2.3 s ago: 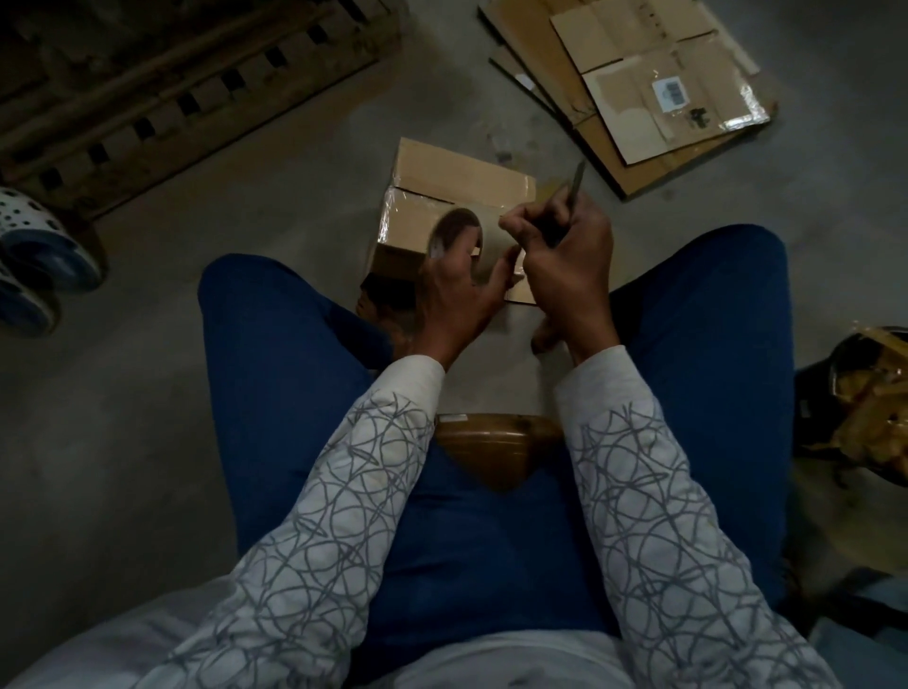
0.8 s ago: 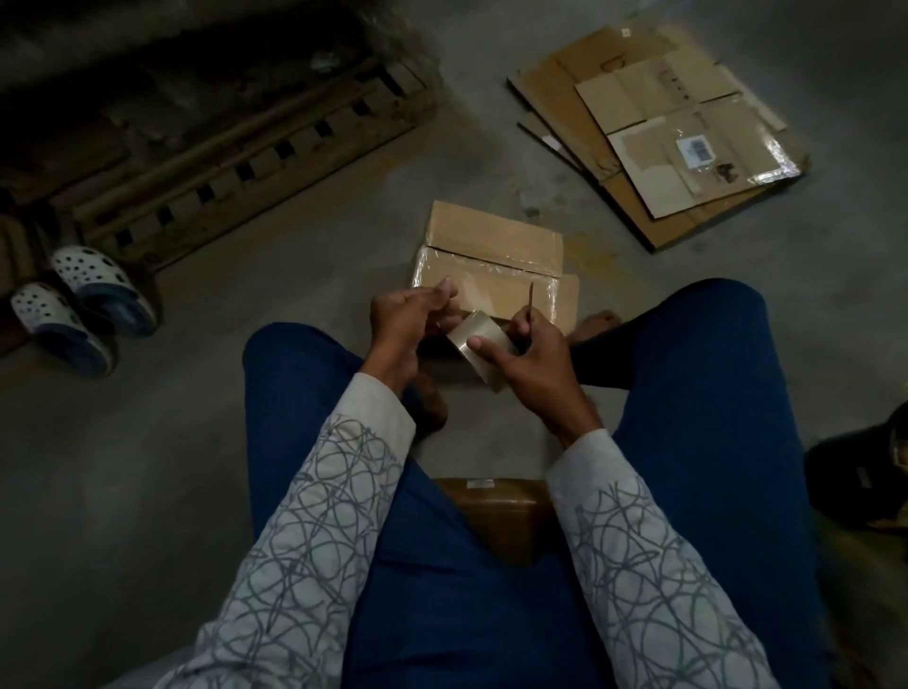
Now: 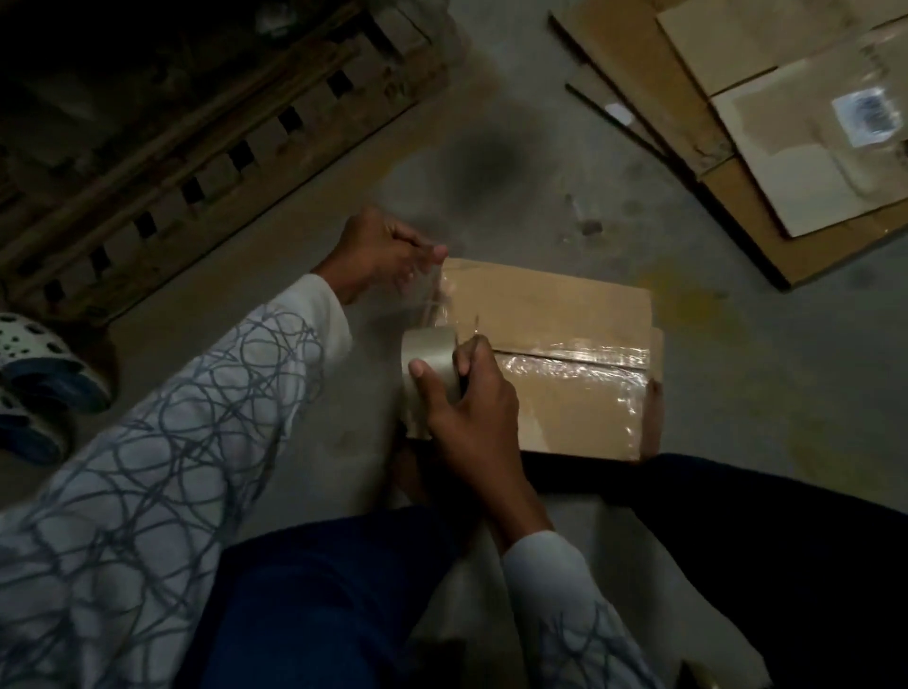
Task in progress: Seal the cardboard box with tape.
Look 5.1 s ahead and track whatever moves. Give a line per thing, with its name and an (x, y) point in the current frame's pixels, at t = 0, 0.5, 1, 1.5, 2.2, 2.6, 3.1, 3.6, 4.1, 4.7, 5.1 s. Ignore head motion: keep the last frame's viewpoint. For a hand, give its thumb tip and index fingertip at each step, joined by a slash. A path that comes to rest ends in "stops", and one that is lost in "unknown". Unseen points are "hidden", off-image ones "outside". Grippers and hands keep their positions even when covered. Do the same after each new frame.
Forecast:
clear tape roll: (430, 372) (440, 371) (439, 383) (431, 400) (412, 475) (417, 482) (421, 483) (427, 491) (415, 491) (409, 508) (402, 514)
blue utility knife: (474, 345) (483, 333) (485, 336) (477, 348) (453, 442) (458, 451) (461, 439) (463, 444) (452, 463) (437, 454) (418, 471)
left hand: (448, 251)/(437, 253) (455, 249)/(446, 254) (437, 247)/(426, 251) (456, 269)/(454, 254) (457, 267)/(458, 252) (449, 291)/(433, 264) (455, 314)/(430, 274) (446, 363)/(431, 332) (434, 485)/(418, 441) (409, 472)/(407, 466) (399, 474)/(405, 473)
right hand: (420, 359)/(462, 377) (442, 333)/(462, 357) (450, 330)/(468, 349) (438, 341)/(457, 366) (425, 435)/(438, 452) (425, 437)/(434, 459) (420, 430)/(422, 442) (432, 451)/(424, 458) (434, 478)/(423, 469) (445, 466)/(450, 451) (441, 492)/(445, 467)

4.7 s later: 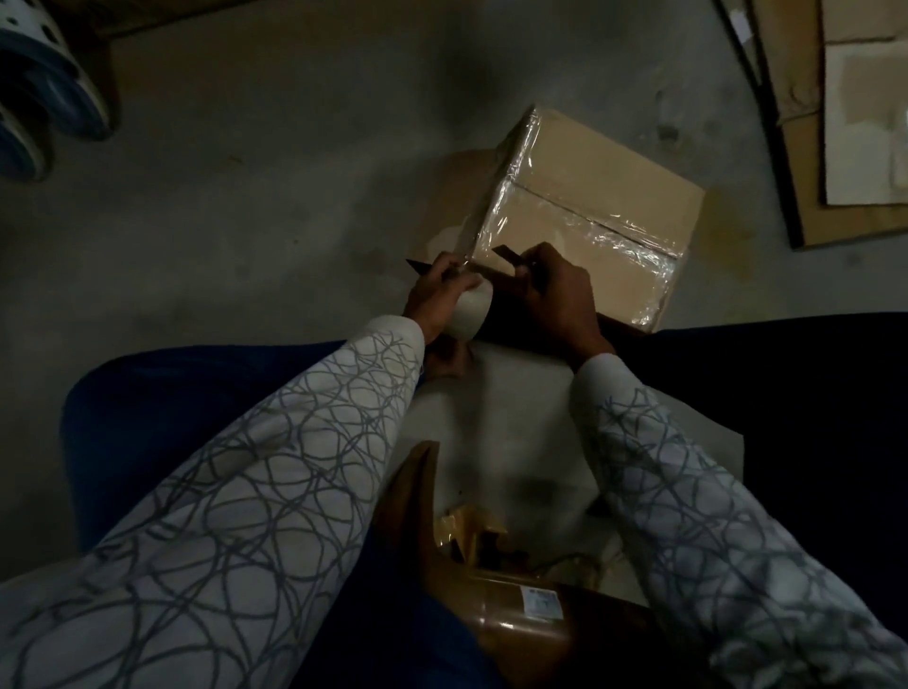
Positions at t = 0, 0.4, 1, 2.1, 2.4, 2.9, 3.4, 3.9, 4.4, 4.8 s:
clear tape roll: (465, 305) (453, 312) (427, 334) (421, 361) (421, 352) (619, 359) (700, 269) (682, 265) (708, 252) (700, 245)
blue utility knife: (516, 260) (484, 276) (489, 278) (462, 277) (454, 263) (688, 339) (768, 239) (741, 221) (762, 210) (771, 199)
left hand: (478, 273)/(474, 269) (465, 274)/(464, 279) (451, 293)/(444, 294) (444, 321)/(435, 326) (433, 312)/(427, 315) (630, 323)/(620, 315) (707, 214)/(697, 215) (697, 132)/(681, 138) (688, 236)/(654, 252) (710, 191)/(705, 196)
right hand: (523, 271)/(526, 263) (502, 298)/(507, 281) (498, 292)/(501, 275) (492, 307)/(496, 283) (452, 288)/(455, 260) (677, 342)/(673, 346) (761, 243)/(750, 252) (733, 226)/(728, 233) (759, 212)/(739, 224) (764, 203)/(747, 216)

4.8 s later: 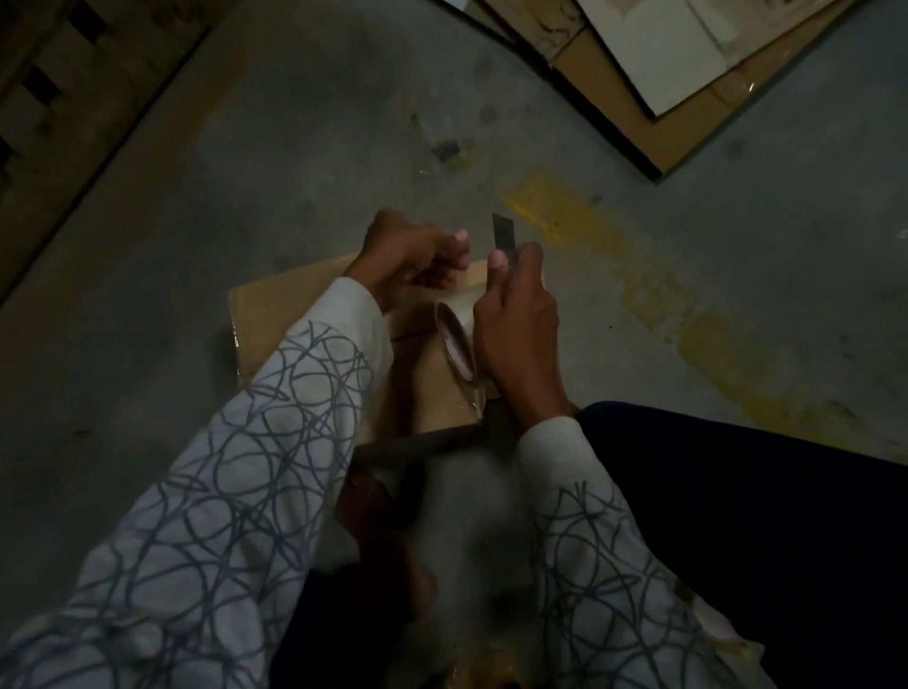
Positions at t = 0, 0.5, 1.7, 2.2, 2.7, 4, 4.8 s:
clear tape roll: (461, 338) (453, 302) (470, 443) (467, 440) (470, 445) (484, 481) (486, 477)
blue utility knife: (505, 240) (487, 216) (505, 403) (499, 391) (512, 400) (503, 411) (490, 427)
left hand: (463, 241)/(462, 250) (465, 220)/(449, 220) (461, 222)/(469, 234) (450, 220)/(461, 235) (476, 324)/(483, 308) (486, 446)/(487, 445) (487, 442)/(483, 439)
right hand: (495, 255)/(499, 267) (480, 228)/(488, 230) (500, 395)/(515, 389) (516, 305)/(520, 288) (505, 373)/(521, 362) (467, 414)/(516, 317) (503, 467)/(507, 450)

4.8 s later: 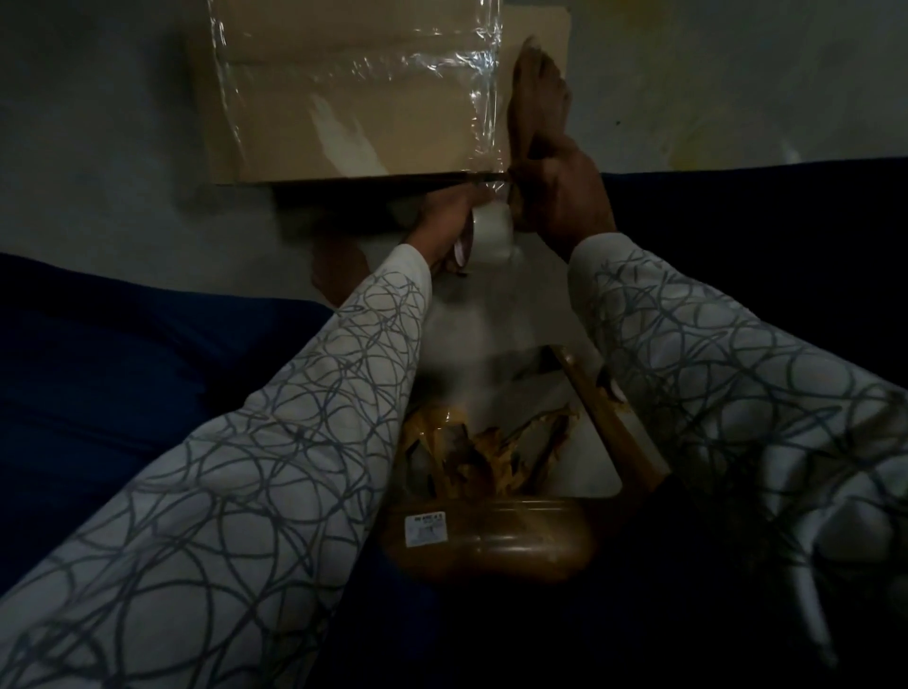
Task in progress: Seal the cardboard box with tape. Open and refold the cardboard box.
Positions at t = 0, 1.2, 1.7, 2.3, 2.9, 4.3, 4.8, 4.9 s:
small cardboard box: (362, 85) (362, 85) (362, 85) (362, 85) (362, 85) (371, 32) (423, 61) (428, 57)
clear tape roll: (485, 234) (470, 251) (373, 331) (400, 345) (253, 253) (31, 232) (121, 189) (158, 179)
blue utility knife: (504, 176) hidden (438, 167) (486, 166) (511, 264) stops
left hand: (496, 194)/(487, 198) (468, 214)/(470, 201) (348, 289)/(337, 288) (357, 321)/(377, 312) (262, 271)/(287, 251) (102, 192)/(116, 194) (163, 182)/(171, 138) (189, 170)/(192, 127)
right hand: (516, 208)/(519, 197) (474, 184)/(487, 186) (368, 331)/(429, 308) (404, 335)/(480, 302) (550, 217)/(535, 234) (805, 25)/(632, 79) unknown

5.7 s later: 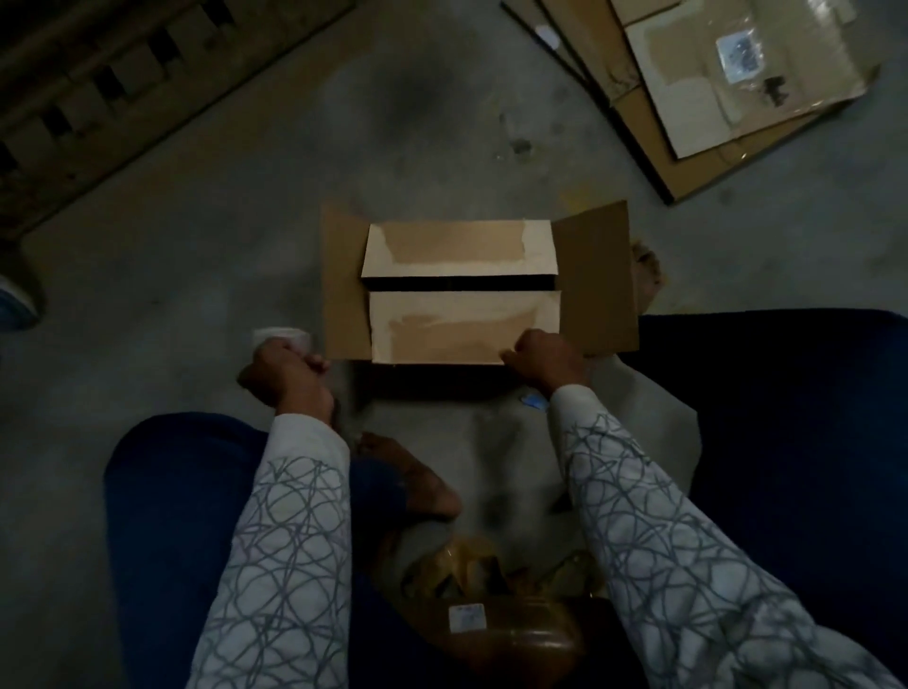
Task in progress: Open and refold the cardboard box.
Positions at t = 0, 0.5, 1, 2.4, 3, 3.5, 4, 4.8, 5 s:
small cardboard box: (465, 296) (475, 299) (466, 287) (480, 334) (465, 300) (475, 305) (470, 338) (469, 322) (472, 321)
clear tape roll: (281, 345) (395, 275) (431, 316) (443, 345) (451, 344) (408, 325) (246, 308) (307, 336) (309, 340)
left hand: (296, 350)/(290, 345) (390, 294)/(375, 270) (432, 343)/(428, 310) (458, 401)/(465, 347) (464, 409)/(469, 342) (455, 354)/(421, 300) (397, 368)/(291, 305) (422, 364)/(335, 320) (410, 361)/(337, 328)
right hand: (505, 351)/(522, 353) (497, 358)/(507, 363) (485, 327)/(506, 281) (528, 325)/(514, 292) (515, 276)/(506, 239) (523, 303)/(537, 264) (504, 435)/(584, 345) (516, 343)/(537, 283) (523, 306)/(535, 249)

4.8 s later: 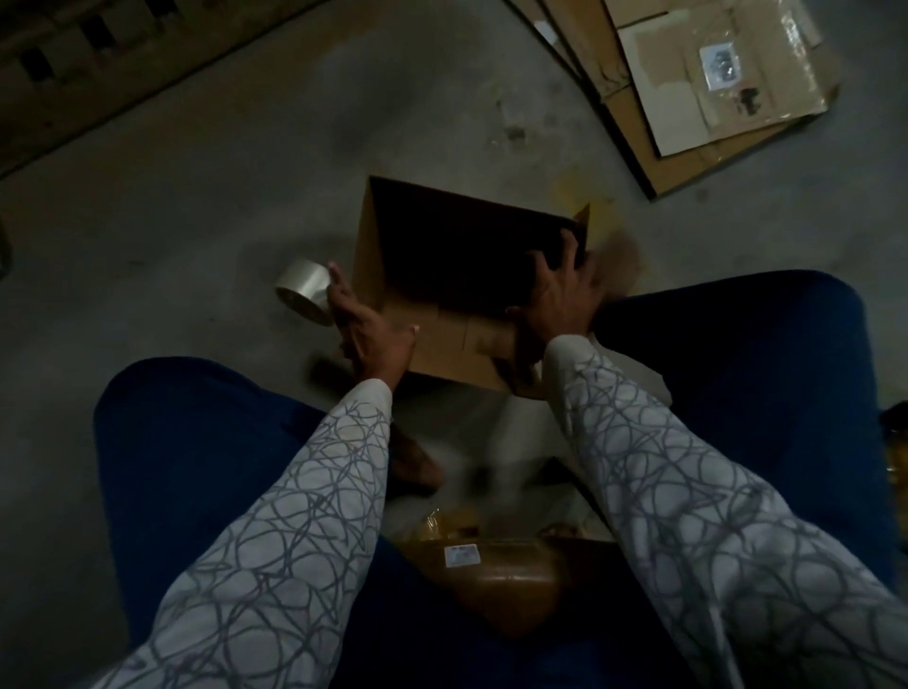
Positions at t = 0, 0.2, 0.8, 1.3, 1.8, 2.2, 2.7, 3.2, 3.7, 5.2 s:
small cardboard box: (468, 287) (470, 288) (470, 274) (459, 282) (455, 259) (455, 276) (456, 283) (461, 292) (413, 260) (169, 122)
clear tape roll: (308, 291) (309, 296) (388, 300) (391, 301) (306, 268) (337, 295) (339, 307) (342, 329) (321, 322) (100, 161)
left hand: (419, 327)/(336, 277) (408, 323)/(338, 285) (440, 357)/(419, 314) (443, 392)/(424, 304) (417, 310)/(338, 247) (415, 290)/(331, 287) (410, 328)/(366, 301) (421, 358)/(367, 310) (411, 318)/(340, 298) (218, 212)/(153, 159)
right hand: (510, 312)/(534, 255) (518, 278)/(532, 224) (509, 208)/(533, 183) (473, 318)/(495, 282) (494, 221)/(516, 170) (482, 309)/(487, 275) (522, 314)/(549, 281) (525, 340)/(566, 317) (468, 312)/(483, 290) (234, 203)/(207, 150)

